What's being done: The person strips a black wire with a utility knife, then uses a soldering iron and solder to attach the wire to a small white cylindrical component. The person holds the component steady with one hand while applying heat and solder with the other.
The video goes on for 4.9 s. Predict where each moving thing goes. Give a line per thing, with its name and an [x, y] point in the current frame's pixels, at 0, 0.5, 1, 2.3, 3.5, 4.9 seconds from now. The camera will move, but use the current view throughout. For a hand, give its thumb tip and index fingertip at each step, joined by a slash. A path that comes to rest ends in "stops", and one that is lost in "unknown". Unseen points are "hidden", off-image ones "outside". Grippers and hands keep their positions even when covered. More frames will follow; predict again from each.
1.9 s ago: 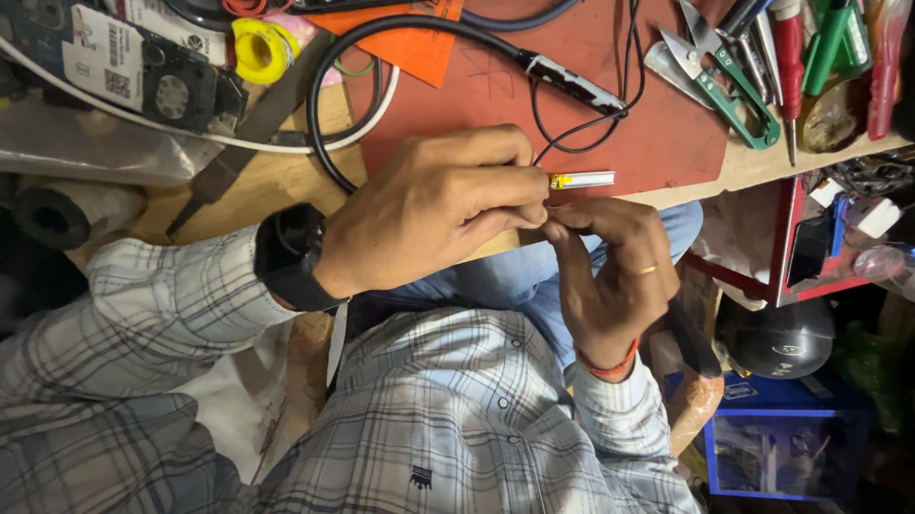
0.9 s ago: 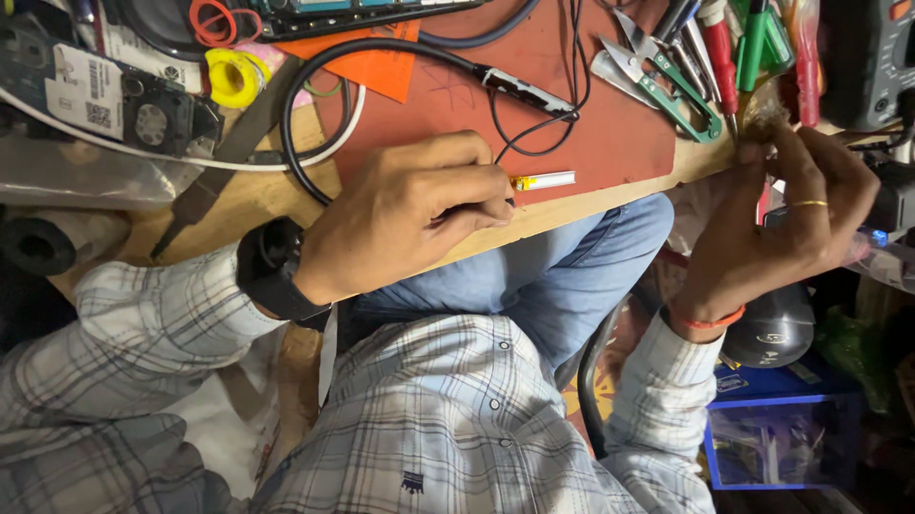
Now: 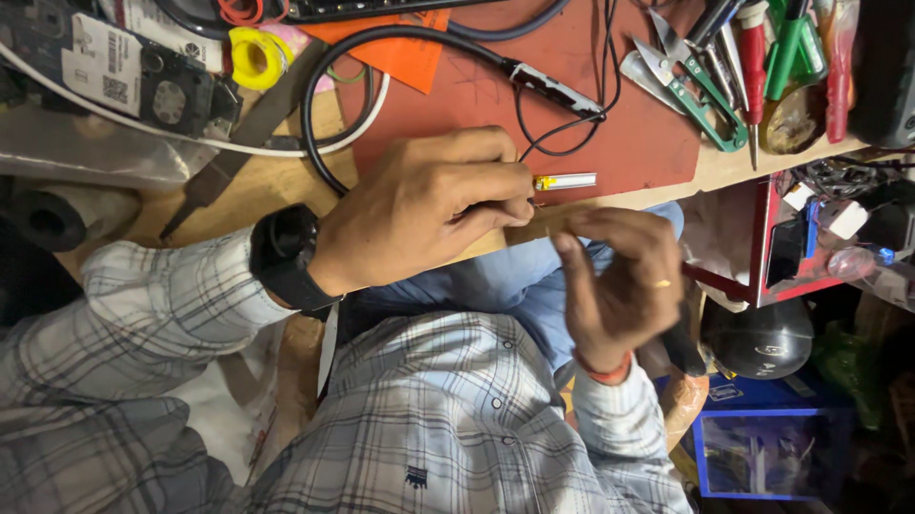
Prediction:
black neckband earphones: [410, 31] [413, 32] [414, 32] [409, 7] [397, 10] [395, 16]
left hand: [516, 218]/[517, 203] [519, 222]/[525, 203] [521, 219]/[522, 205] [513, 226]/[500, 201] [503, 215]/[524, 168] [232, 124]/[154, 44]
right hand: [563, 228]/[591, 223] [553, 205]/[566, 211] [554, 206]/[567, 196] [619, 199]/[627, 201] outside [905, 287]/[904, 222]

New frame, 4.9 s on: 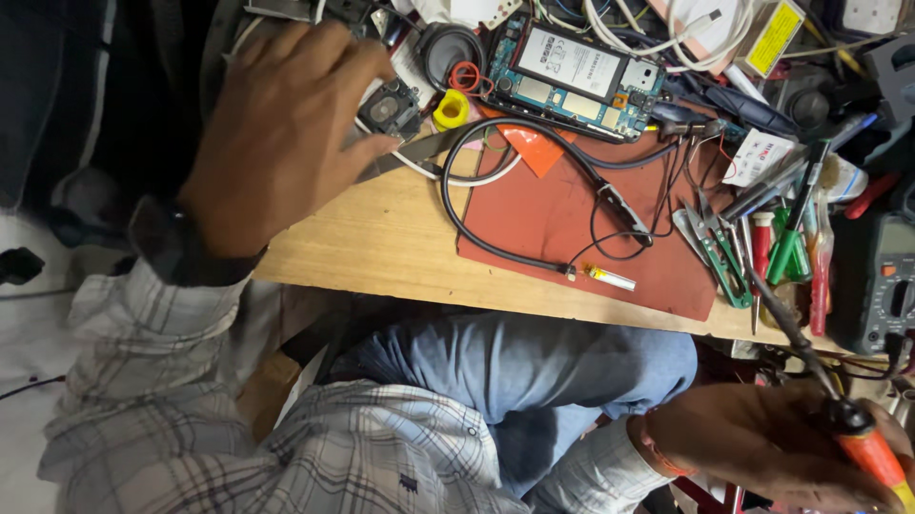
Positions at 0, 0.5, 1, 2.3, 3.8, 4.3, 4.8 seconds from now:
orange and yellow soldering iron: [846, 417] [871, 449] [830, 431] [765, 324] [701, 293] [717, 353] [734, 385]
yellow solder spool: [452, 109] [452, 109] [453, 118] [616, 239] [611, 259] [567, 266] [563, 227]
left hand: [386, 149]/[383, 81] [428, 122]/[457, 100] [410, 133]/[428, 116] [578, 257]/[588, 205] [579, 299]/[613, 253] [556, 298]/[575, 264] [555, 254]/[573, 221]
right hand: [875, 487]/[871, 428] outside/[906, 483] [804, 472]/[882, 502] [684, 328]/[723, 340] [610, 298]/[672, 319] [686, 405]/[742, 377] [713, 390]/[787, 428]

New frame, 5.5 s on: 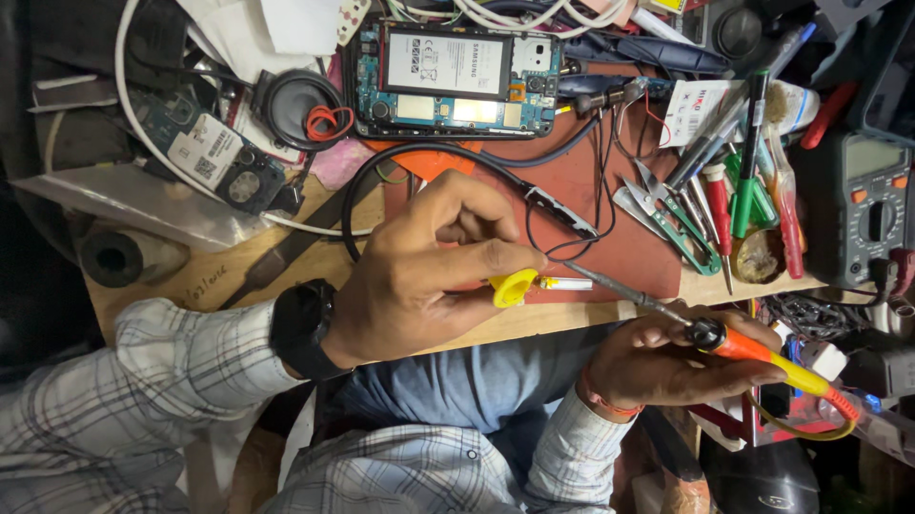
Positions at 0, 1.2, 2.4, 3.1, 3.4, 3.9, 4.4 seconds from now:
yellow solder spool: [513, 287] [516, 286] [516, 286] [510, 265] [512, 267] [508, 259] [506, 260]
left hand: [522, 288]/[539, 262] [534, 292]/[540, 262] [533, 289]/[541, 261] [513, 270]/[521, 245] [515, 271]/[522, 247] [511, 265]/[515, 239] [513, 265]/[516, 239]
right hand: [709, 323]/[778, 374] [717, 332]/[786, 373] [709, 328]/[779, 373] [695, 304]/[781, 374] [684, 305]/[778, 374] [688, 303]/[778, 373] [670, 311]/[776, 369]

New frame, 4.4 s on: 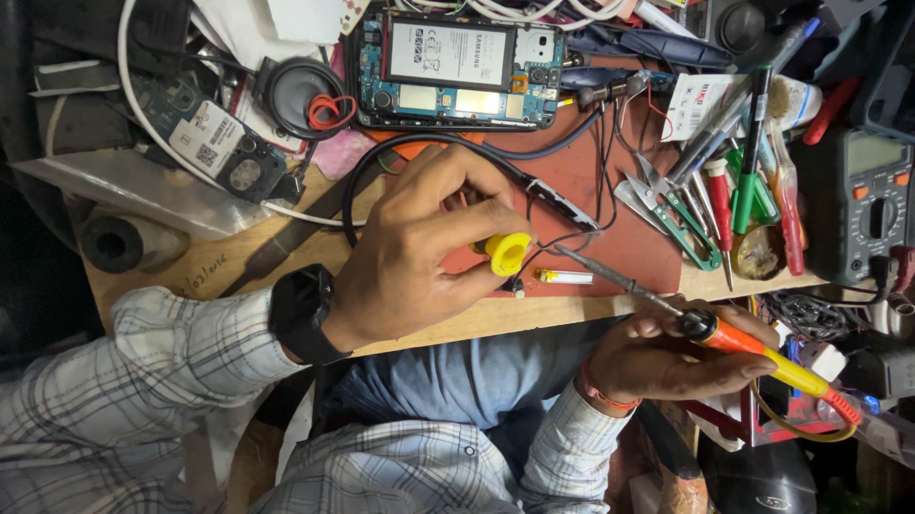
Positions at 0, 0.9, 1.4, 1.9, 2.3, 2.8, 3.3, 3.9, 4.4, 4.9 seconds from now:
orange and yellow soldering iron: [708, 328] [878, 399] outside [914, 459] [911, 458] outside [901, 488] [906, 463] [860, 390] [782, 351]
yellow solder spool: [506, 253] [485, 239] [473, 231] stops
left hand: [514, 258]/[517, 232] [608, 242]/[661, 165] [854, 183]/[891, 171] [828, 181]/[889, 178] [850, 169]/outside [862, 438]/outside [874, 479]/outside [612, 235]/[679, 189] [477, 284]/[503, 233] [501, 289]/[506, 243]
right hand: [670, 308]/[776, 366] [888, 449]/[880, 387] [909, 486]/[883, 437] [911, 505]/[900, 453] [902, 503]/[880, 455] outside/[893, 479] outside/[868, 483] outside/[886, 459] [881, 441]/[835, 383] [811, 398]/[770, 341]

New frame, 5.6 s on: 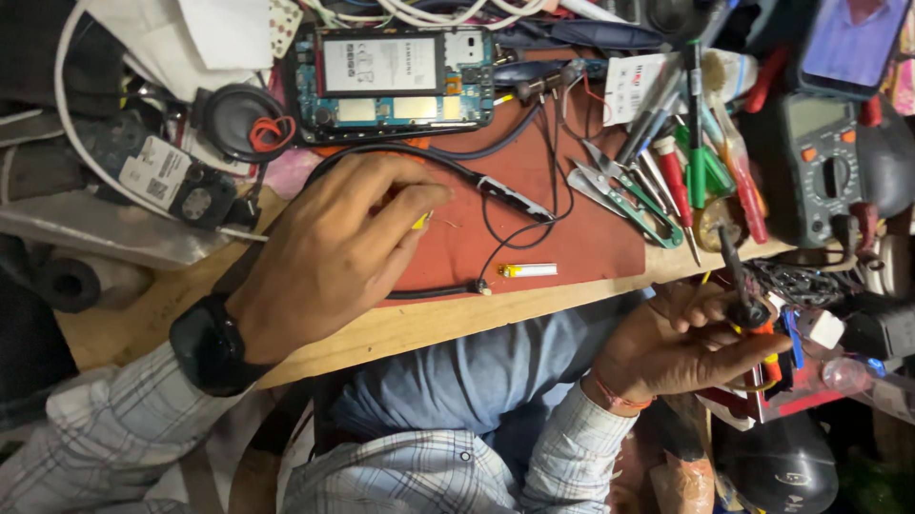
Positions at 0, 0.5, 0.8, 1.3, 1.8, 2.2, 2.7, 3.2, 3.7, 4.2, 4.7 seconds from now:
orange and yellow soldering iron: [752, 316] [726, 357] [704, 368] [657, 381] [641, 379] [646, 379] [726, 377] [773, 353] [792, 403] [688, 396] [615, 359]
flat metal file: [243, 267] [243, 267] [243, 267] [243, 267] [243, 267] [243, 267] [243, 267] [272, 238] [229, 322] [523, 266] [525, 240]
left hand: [420, 229]/[439, 196] [480, 316]/[490, 293] [481, 305]/[485, 279] [485, 312]/[491, 290] [493, 325]/[500, 305] [490, 329]/[508, 311] [471, 323]/[497, 285] [262, 293]/[241, 265] [177, 374]/[176, 339] [489, 284]/[472, 280] [492, 277]/[500, 243]
right hand: [788, 353]/[736, 299] [771, 387]/[727, 353] [741, 391]/[709, 360] [702, 390]/[667, 375] [681, 374]/[643, 387] [689, 374]/[648, 381] [769, 396]/[731, 375] [806, 385]/[782, 355] [820, 443]/[795, 389] [709, 421]/[711, 388] [630, 369]/[645, 356]

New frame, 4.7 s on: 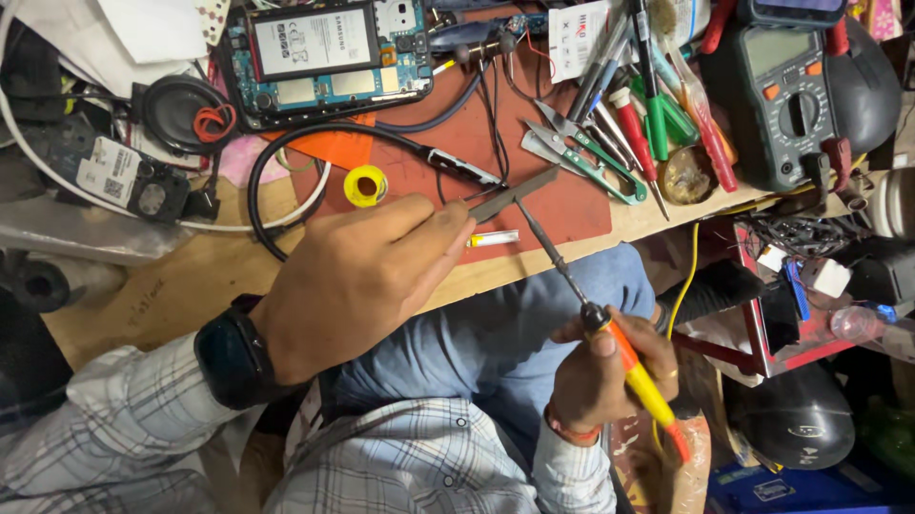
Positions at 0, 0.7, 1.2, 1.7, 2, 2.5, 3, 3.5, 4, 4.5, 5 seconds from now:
orange and yellow soldering iron: [600, 323] [626, 322] [634, 333] [616, 317] [591, 339] [577, 353] [580, 326] [544, 344] [572, 336] [603, 307] [617, 308]
left hand: [458, 249]/[462, 214] [452, 261]/[461, 220] [442, 270]/[465, 224] [445, 270]/[467, 226] [442, 271]/[465, 226] [446, 272]/[463, 223] [460, 254]/[456, 228] [456, 239]/[450, 228] [456, 233]/[445, 230] [460, 245]/[451, 228] [459, 261]/[463, 225]
right hand: [614, 331]/[631, 317] [633, 340]/[642, 328] [655, 346]/[650, 335] [636, 327]/[637, 318] [612, 345]/[623, 329] [602, 346]/[616, 332] [574, 337]/[599, 328] [525, 364]/[536, 352] [550, 356]/[559, 357] [616, 328]/[616, 303] [626, 319]/[633, 302]

